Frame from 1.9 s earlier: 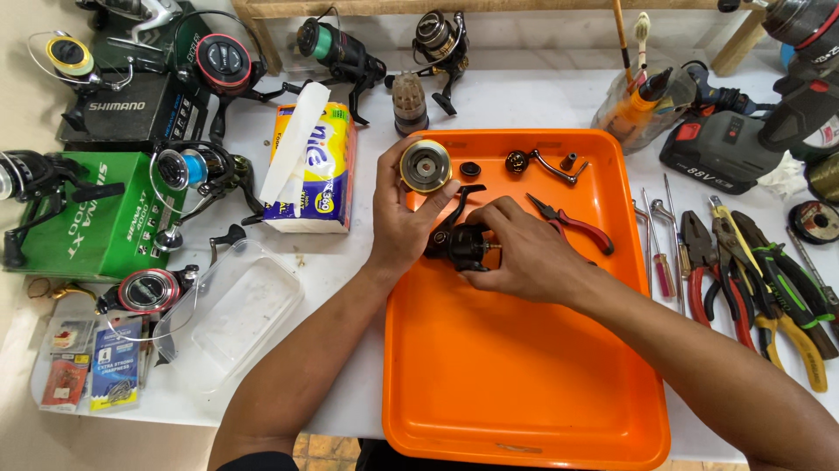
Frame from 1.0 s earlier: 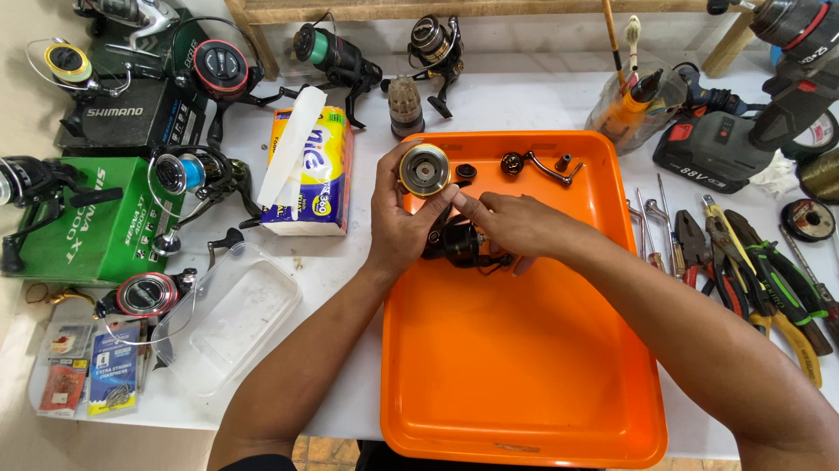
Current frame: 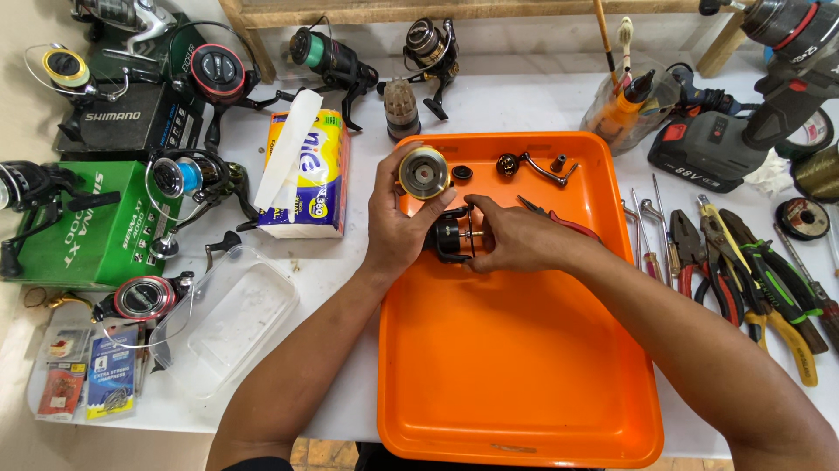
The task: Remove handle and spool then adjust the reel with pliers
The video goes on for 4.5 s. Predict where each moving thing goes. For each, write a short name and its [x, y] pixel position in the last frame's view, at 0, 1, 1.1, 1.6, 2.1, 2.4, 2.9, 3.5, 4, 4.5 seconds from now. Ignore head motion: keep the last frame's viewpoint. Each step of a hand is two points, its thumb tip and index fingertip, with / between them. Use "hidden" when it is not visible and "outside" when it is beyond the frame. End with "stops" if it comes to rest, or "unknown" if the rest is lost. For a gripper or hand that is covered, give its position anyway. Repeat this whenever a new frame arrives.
gold metal reel spool: [423, 173] [466, 215] [465, 213] stops
red and black needle-nose pliers: [557, 220] [552, 225] [552, 224] [553, 223] [531, 243] [527, 244] [522, 239] [524, 234] [526, 238] [527, 243]
small spool bushing with white washer: [423, 173] [466, 215] [467, 213] [471, 212] hidden hidden hidden hidden hidden hidden
left hand: [452, 193]/[415, 144] [489, 235]/[472, 180] [489, 234]/[473, 179] [486, 229]/[470, 183] [483, 219]/[481, 179] [484, 219]/[486, 183] [482, 217]/[479, 179] [480, 214]/[470, 171] [481, 213]/[472, 171] [477, 214]/[496, 191]
right hand: [476, 271]/[472, 200] [557, 255]/[572, 222] [555, 253]/[570, 219] [550, 243]/[546, 231] [528, 249]/[532, 249] [519, 252]/[524, 250] [517, 244]/[514, 241] [517, 239]/[514, 234] [523, 245]/[520, 242] [523, 251]/[525, 254]

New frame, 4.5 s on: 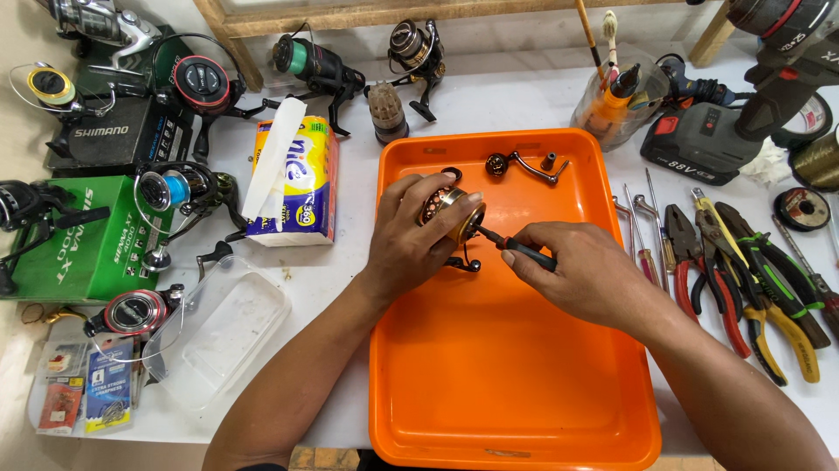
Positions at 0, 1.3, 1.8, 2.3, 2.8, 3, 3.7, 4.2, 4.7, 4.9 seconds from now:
left hand: [464, 217]/[480, 195] [469, 222]/[463, 185] [466, 223]/[479, 201] [462, 221]/[479, 200] [462, 220]/[480, 201] [457, 219]/[483, 202] [465, 220]/[473, 197] [455, 220]/[482, 206] stops
right hand: [511, 255]/[514, 256] [510, 247]/[504, 238] [513, 251]/[511, 245] [512, 249]/[510, 242] [513, 249]/[506, 243] [515, 249]/[506, 247] [520, 251]/[518, 259] [522, 254]/[521, 272] [525, 254]/[512, 258] [525, 252]/[512, 260]

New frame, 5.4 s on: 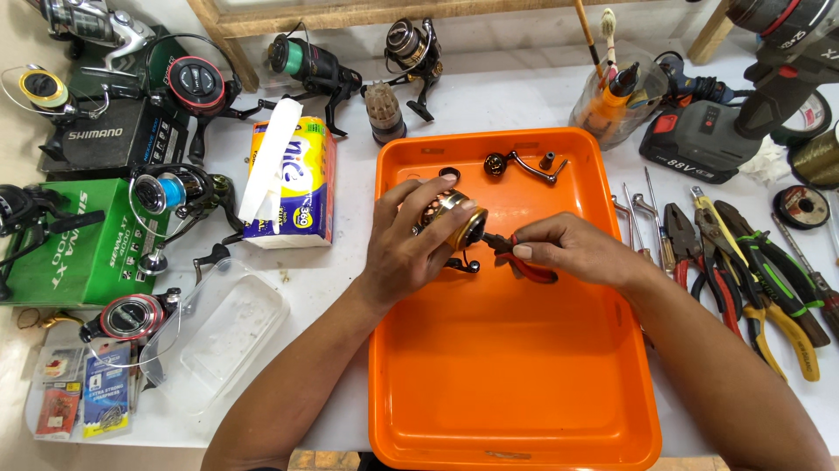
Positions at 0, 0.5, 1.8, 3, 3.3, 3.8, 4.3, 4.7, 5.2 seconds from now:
gold metal reel spool: [458, 218] [459, 218] [458, 222] [406, 174] [422, 182] [460, 211] [469, 225] [471, 227] [457, 209]
red and black needle-nose pliers: [516, 253] [516, 251] [535, 216] [533, 211] [536, 205] [543, 194] stops
small spool bushing with white washer: hidden hidden [510, 183] [509, 175] [513, 165] [521, 151] stops
left hand: [467, 226]/[477, 203] [468, 229]/[482, 208] [471, 240]/[459, 193] [382, 163]/[417, 165] [411, 180]/[423, 163] [478, 239]/[458, 183] [481, 246]/[472, 202] [479, 247]/[472, 202] [474, 238]/[447, 182]
right hand: [520, 254]/[496, 255] [523, 256]/[505, 258] [542, 215]/[530, 233] [538, 208]/[532, 231] [541, 201]/[536, 223] [546, 186]/[535, 207] stops

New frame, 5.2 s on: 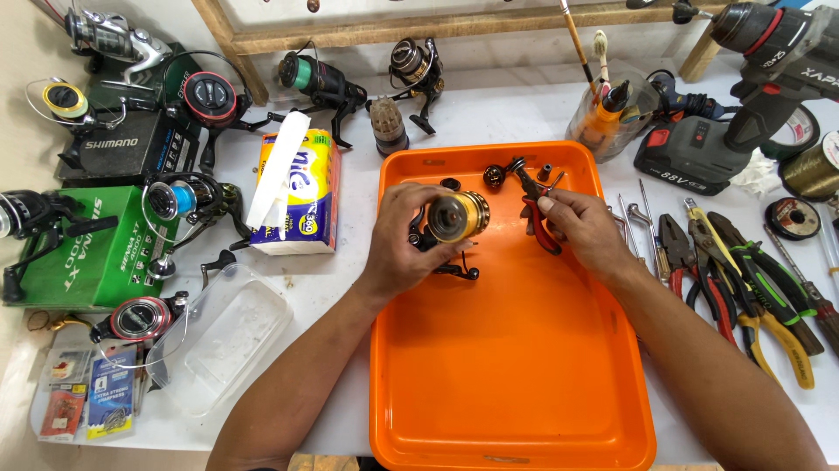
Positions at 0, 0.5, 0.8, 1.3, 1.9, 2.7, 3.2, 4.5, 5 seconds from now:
gold metal reel spool: [456, 216] [473, 214] [500, 241] [506, 304] [500, 319] stops
red and black needle-nose pliers: [536, 204] [555, 192] [560, 190] [552, 219] [541, 251] [536, 262] [538, 265] [543, 241] [528, 256]
small spool bushing with white washer: [516, 164] [537, 147] [543, 144] [517, 181] [498, 235] [492, 252] [491, 254] [461, 227] [450, 225]
left hand: [473, 244]/[447, 190] [483, 245]/[465, 189] [502, 268]/[501, 214] [506, 325]/[504, 280] [496, 271]/[480, 216] [498, 268]/[500, 236] [497, 269]/[500, 241] [460, 241]/[464, 216] [445, 236]/[455, 208]
right hand: [536, 194]/[534, 220] [568, 187]/[548, 206] [573, 182]/[555, 204] [553, 203]/[548, 234] [543, 275]/[529, 262] [541, 281]/[526, 270] [543, 282]/[527, 271] [534, 258]/[549, 273] [536, 259]/[550, 271]

